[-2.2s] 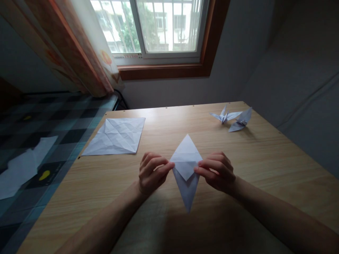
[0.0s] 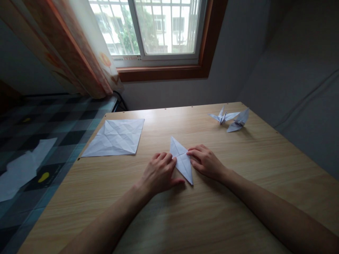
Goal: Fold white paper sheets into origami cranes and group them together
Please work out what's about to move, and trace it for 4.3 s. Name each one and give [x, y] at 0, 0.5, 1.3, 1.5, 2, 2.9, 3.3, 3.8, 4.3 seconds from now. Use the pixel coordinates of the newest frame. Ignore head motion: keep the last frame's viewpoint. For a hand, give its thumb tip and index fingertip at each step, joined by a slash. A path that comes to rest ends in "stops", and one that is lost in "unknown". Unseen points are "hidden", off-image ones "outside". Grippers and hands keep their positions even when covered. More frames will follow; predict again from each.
left hand: [187, 183]/[176, 164] [181, 173]/[179, 164] [180, 169]/[176, 155] [181, 170]/[177, 155] [179, 169]/[177, 151] [178, 170]/[184, 156] [178, 170]/[178, 150] [176, 170]/[175, 168] [176, 166]/[173, 170]
right hand: [192, 160]/[186, 156] [195, 167]/[181, 152] [189, 165]/[191, 162] [187, 160]/[190, 163] [191, 158]/[191, 161] [197, 155]/[198, 158] [190, 167]/[182, 165] [187, 170]/[188, 170] [186, 161]/[189, 165]

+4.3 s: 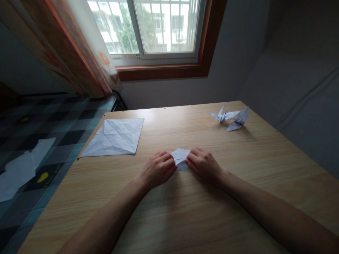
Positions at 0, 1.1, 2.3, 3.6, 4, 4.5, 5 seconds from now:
partly folded white paper crane: [180, 159] [181, 158] [184, 163] [184, 162] [183, 162] [182, 166] [181, 164]
left hand: [176, 165]/[173, 169] [177, 168]/[183, 162] [179, 171]/[185, 165] [180, 175]/[184, 164] [176, 166]/[180, 163] [179, 166]/[175, 169] [178, 160]/[170, 167]
right hand: [186, 160]/[189, 164] [185, 160]/[184, 152] [188, 162]/[184, 162] [194, 166]/[194, 171] [194, 162]/[188, 164] [187, 164]/[195, 169] [187, 154]/[192, 158]

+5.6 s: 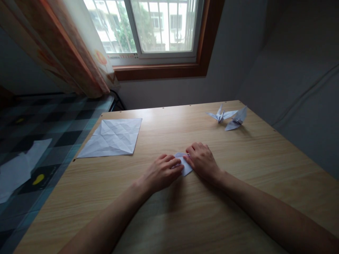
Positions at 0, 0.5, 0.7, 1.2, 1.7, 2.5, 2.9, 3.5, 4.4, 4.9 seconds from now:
partly folded white paper crane: [183, 164] [183, 163] [183, 164] [182, 165] [182, 163] [183, 162] [183, 162] [181, 146] [179, 161] [182, 159]
left hand: [180, 172]/[184, 169] [180, 171]/[182, 166] [179, 170]/[180, 164] [179, 171]/[181, 166] [179, 171]/[178, 169] [177, 169]/[181, 166] [178, 168]/[180, 168] [171, 152]/[172, 153] unknown
right hand: [185, 156]/[188, 154] [186, 155]/[183, 155] [186, 158]/[185, 160] [188, 162]/[184, 163] [184, 170]/[190, 171] [188, 163]/[191, 163] [195, 151]/[198, 155] [203, 138]/[196, 137] [181, 157]/[184, 160] [186, 157]/[186, 159]

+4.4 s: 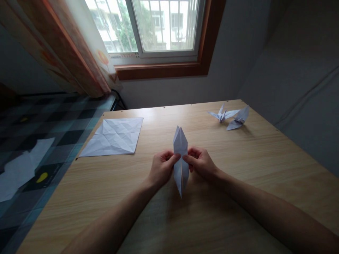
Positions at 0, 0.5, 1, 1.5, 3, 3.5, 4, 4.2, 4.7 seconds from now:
right hand: [182, 157]/[185, 159] [187, 157]/[188, 158] [187, 159]/[184, 159] [184, 157]/[190, 153] [181, 165]/[184, 155] [182, 162]/[184, 153] [180, 167]/[180, 158] [179, 168]/[180, 159] [182, 165]/[185, 153]

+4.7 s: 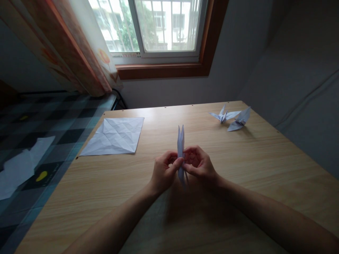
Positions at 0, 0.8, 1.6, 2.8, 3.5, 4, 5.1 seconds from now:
partly folded white paper crane: [181, 155] [181, 153] [180, 153] [174, 156] [167, 149] [187, 149] [183, 163]
left hand: [183, 159]/[182, 159] [180, 159]/[180, 158] [183, 160]/[182, 154] [176, 154]/[174, 156] [164, 146]/[159, 147] [173, 156]/[178, 158] [180, 160]/[175, 156]
right hand: [183, 166]/[186, 154] [184, 160]/[188, 153] [184, 160]/[183, 156] [181, 163]/[180, 165] [190, 151]/[186, 148] [197, 142]/[197, 141] [183, 155]/[182, 152]

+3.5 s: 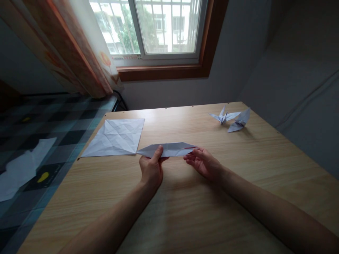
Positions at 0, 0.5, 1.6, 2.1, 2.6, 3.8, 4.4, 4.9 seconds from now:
partly folded white paper crane: [168, 150] [188, 150] [184, 164] [182, 163] [181, 162] [183, 162] [182, 157] [175, 158]
left hand: [164, 147]/[160, 148] [174, 156]/[178, 159] [181, 161]/[175, 157] [178, 159]/[178, 151] [174, 165]/[179, 150] [181, 159]/[180, 154] [181, 158]/[178, 155] [177, 155]/[176, 156]
right hand: [191, 151]/[187, 149] [197, 143]/[198, 142] [183, 156]/[183, 153] [184, 159]/[186, 145] [189, 157]/[186, 154] [186, 159]/[186, 155] [184, 156]/[189, 150] [182, 170]/[172, 166]

